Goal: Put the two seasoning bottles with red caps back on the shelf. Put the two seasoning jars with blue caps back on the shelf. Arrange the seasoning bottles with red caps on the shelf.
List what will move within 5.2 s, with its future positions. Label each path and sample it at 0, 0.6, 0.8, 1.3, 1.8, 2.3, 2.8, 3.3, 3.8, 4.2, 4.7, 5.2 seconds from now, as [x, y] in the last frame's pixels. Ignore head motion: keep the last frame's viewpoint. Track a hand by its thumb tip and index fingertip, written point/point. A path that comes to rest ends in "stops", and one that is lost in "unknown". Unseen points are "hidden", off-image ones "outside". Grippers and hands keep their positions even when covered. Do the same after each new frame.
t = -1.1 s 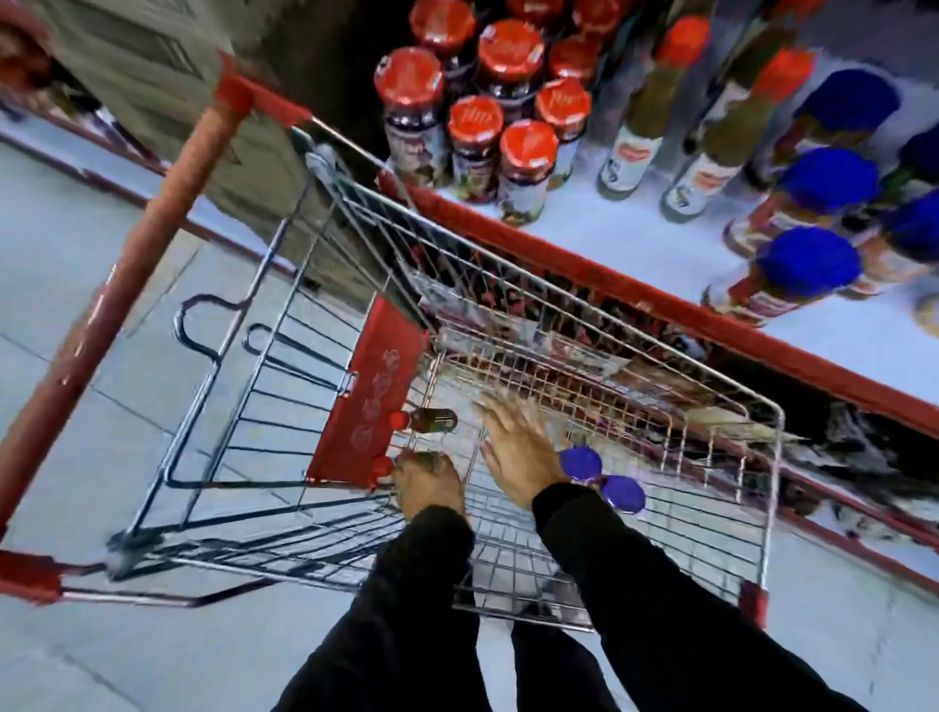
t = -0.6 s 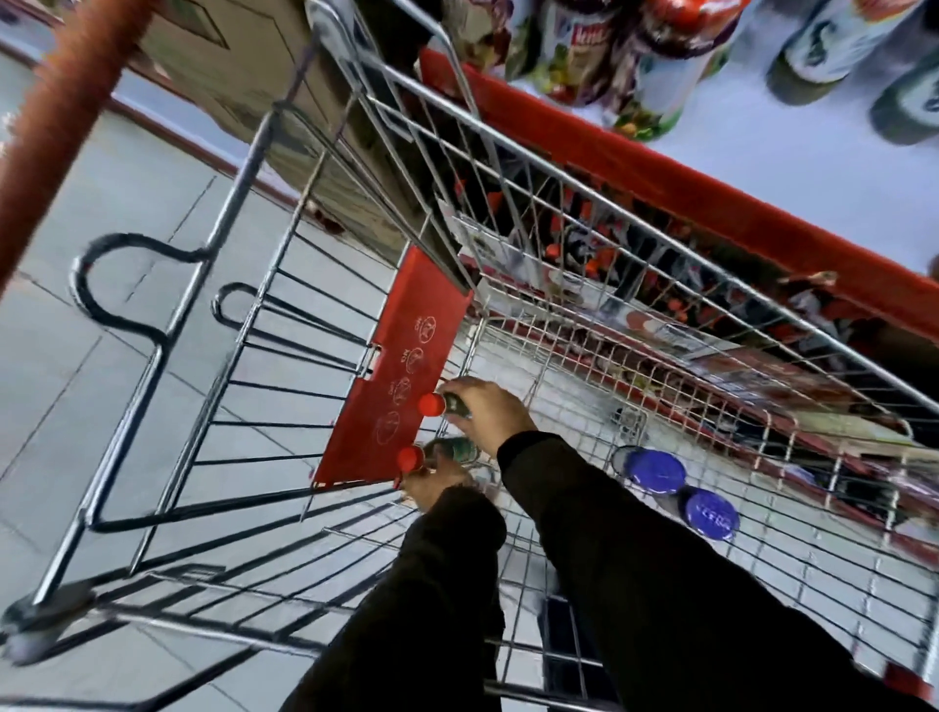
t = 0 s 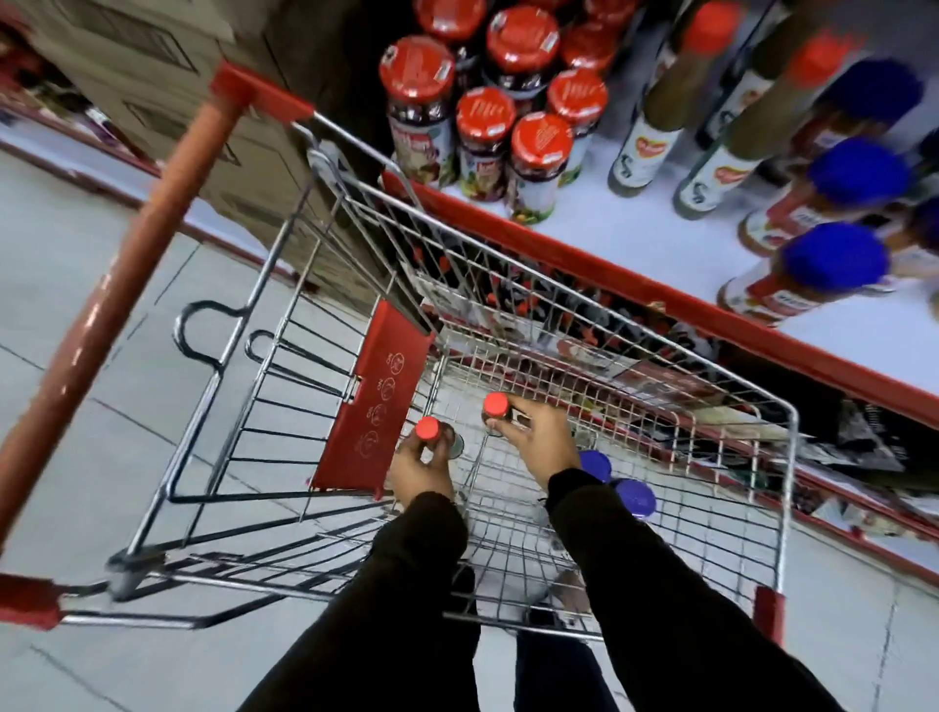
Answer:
green sauce bottle with red cap: [439, 436] [542, 307] [599, 233] [629, 187] [617, 190] stops
green sauce bottle with red cap: [505, 414] [657, 319] [738, 245] [718, 220] [707, 217] stops
blue-capped jar with green label: [591, 467] [591, 467] [591, 467] [591, 467] [591, 467] [591, 467] [583, 466] [642, 446] [873, 382] [916, 311] [932, 316] [929, 314]
blue-capped jar with orange label: [631, 498] [631, 498] [631, 498] [631, 498] [631, 498] [631, 498] [634, 496] [745, 502] outside outside outside outside
left hand: [446, 440]/[432, 436] [578, 309]/[548, 281] [642, 222]/[606, 193] [669, 166]/[661, 138] [649, 263]/[621, 215] [591, 473]/[581, 430] [591, 491]/[580, 453] [662, 486]/[637, 427] outside/[894, 347] outside outside [827, 237]/[831, 137]
right hand: [488, 424]/[495, 398] [665, 311]/[680, 292] [744, 231]/[753, 227] [731, 198]/[750, 187] [717, 313]/[735, 287] [666, 523]/[667, 479] [623, 516]/[636, 484] [722, 532]/[751, 484] outside outside outside [895, 255]/outside

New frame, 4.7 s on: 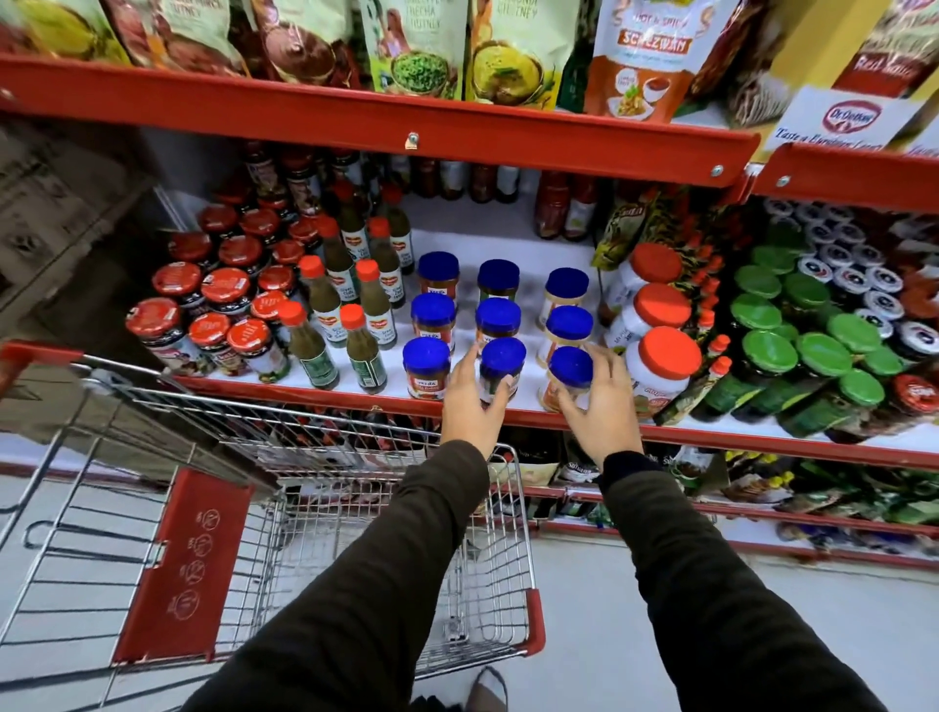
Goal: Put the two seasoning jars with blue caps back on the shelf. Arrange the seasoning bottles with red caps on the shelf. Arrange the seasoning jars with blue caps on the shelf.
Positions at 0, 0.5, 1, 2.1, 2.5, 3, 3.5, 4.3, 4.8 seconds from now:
left hand: [509, 380]/[479, 343] [355, 354]/[336, 312] [314, 328]/[294, 326] [300, 343]/[302, 323] [301, 343]/[301, 320] [316, 367]/[293, 346] [472, 367]/[483, 370] [484, 404]/[492, 402] [549, 360]/[577, 371]
right hand: [560, 389]/[584, 352] [400, 352]/[429, 310] [339, 335]/[365, 328] [346, 347]/[358, 329] [343, 349]/[353, 336] [429, 346]/[437, 330] [530, 344]/[510, 347] [592, 408]/[570, 400] [615, 388]/[591, 377]

